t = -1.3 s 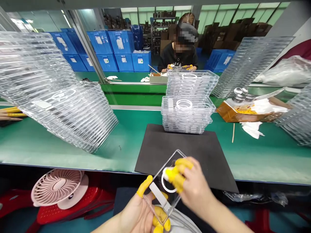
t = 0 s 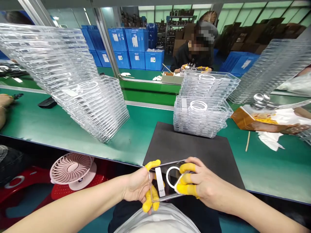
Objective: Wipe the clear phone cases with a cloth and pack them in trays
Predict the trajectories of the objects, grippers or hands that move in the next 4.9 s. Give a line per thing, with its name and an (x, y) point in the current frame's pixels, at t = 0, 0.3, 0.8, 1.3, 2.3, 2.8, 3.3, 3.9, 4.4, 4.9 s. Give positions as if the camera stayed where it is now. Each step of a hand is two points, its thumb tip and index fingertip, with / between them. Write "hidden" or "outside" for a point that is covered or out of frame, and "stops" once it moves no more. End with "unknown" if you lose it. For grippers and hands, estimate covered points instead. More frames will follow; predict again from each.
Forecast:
clear phone case with white ring: (173, 178) (177, 180) (185, 188) (193, 197) (195, 196) (209, 216) (207, 212) (195, 195) stops
small white wiping cloth: (179, 186) (211, 173) (271, 101) (253, 128) (199, 205) (187, 212) (219, 210) (225, 201) (186, 186) (186, 198)
right hand: (184, 186)/(177, 195) (216, 174)/(209, 169) (283, 99)/(285, 100) unknown

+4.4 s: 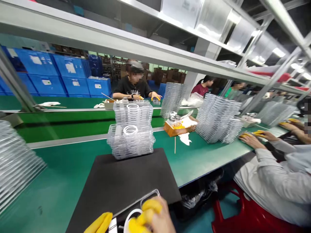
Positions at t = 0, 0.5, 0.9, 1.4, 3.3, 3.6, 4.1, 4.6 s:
clear phone case with white ring: (135, 231) (136, 231) (136, 230) (137, 228) (133, 230) (125, 230) outside (131, 232)
small white wiping cloth: (129, 227) outside (162, 204) (181, 214) hidden (165, 177) (157, 175) (131, 223)
right hand: (142, 220)/(139, 221) outside (171, 210)/(166, 207) (185, 214)/(183, 208) unknown

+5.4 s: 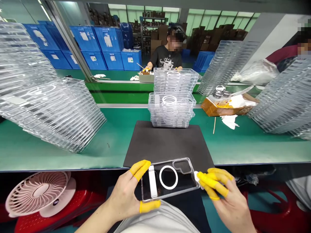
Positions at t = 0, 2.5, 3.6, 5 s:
small white wiping cloth: (198, 178) (222, 102) (145, 183) (173, 170)
left hand: (158, 198)/(150, 165) (156, 176)/(165, 188) (146, 170)/(160, 195) (143, 157)/(152, 191)
right hand: (205, 181)/(200, 178) (220, 110)/(221, 107) (161, 183)/(152, 186) (182, 170)/(173, 172)

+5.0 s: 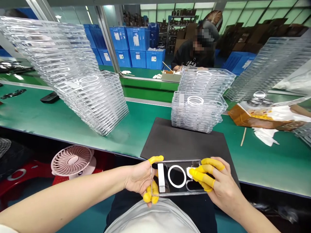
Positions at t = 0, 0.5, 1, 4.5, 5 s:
clear phone case with white ring: (178, 177) (185, 179) (183, 177) (84, 76) (84, 76)
small white wiping cloth: (190, 172) (220, 159) (215, 182) (229, 149) (266, 100)
left hand: (159, 153)/(165, 187) (170, 201)/(168, 160) (166, 192)/(167, 159) unknown
right hand: (200, 175)/(190, 175) (225, 161)/(225, 158) (224, 190)/(218, 185) (229, 141)/(225, 139) (270, 99)/(277, 99)

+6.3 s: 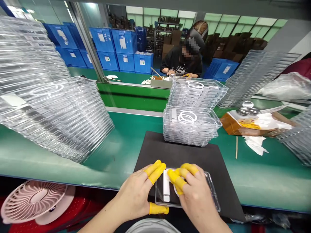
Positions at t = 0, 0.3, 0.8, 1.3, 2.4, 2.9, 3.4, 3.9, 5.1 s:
small white wiping cloth: (170, 175) (159, 183) (169, 197) (179, 179) (188, 176) (203, 178) (196, 195) (183, 193) (191, 202)
left hand: (166, 206)/(165, 165) (166, 209)/(165, 165) (166, 210)/(165, 166) (166, 212)/(166, 166) (164, 203)/(165, 169) (164, 202)/(164, 169) (165, 205)/(165, 169) (166, 204)/(166, 169) (167, 213)/(167, 170)
right hand: (179, 179)/(168, 181) (167, 185)/(159, 193) (181, 197)/(170, 205) (185, 186)/(173, 188) (194, 184)/(188, 181) (211, 190)/(206, 186) (214, 200)/(207, 194) (196, 191)/(185, 189) (200, 206)/(188, 208)

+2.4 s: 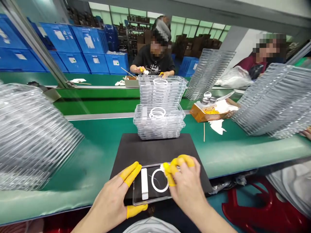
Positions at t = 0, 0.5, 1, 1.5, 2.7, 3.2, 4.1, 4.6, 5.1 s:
clear phone case with white ring: (160, 181) (160, 180) (160, 181) (160, 181) (160, 182) (155, 166) (160, 200) stops
small white wiping cloth: (163, 168) (177, 166) (170, 184) (158, 186) (167, 191) (198, 163) (145, 180) outside (145, 216)
left hand: (143, 201)/(140, 168) (144, 200)/(140, 168) (145, 202)/(140, 168) (145, 201)/(141, 168) (147, 210)/(143, 168) (135, 169)/(139, 164) (151, 230)/(138, 183) outside/(139, 188) outside/(137, 183)
right hand: (168, 174)/(164, 173) (183, 175)/(179, 173) (185, 183)/(179, 180) (170, 180)/(159, 182) (174, 192)/(164, 198) (206, 160)/(200, 153) (159, 184)/(146, 185) outside (162, 208)/(150, 208)

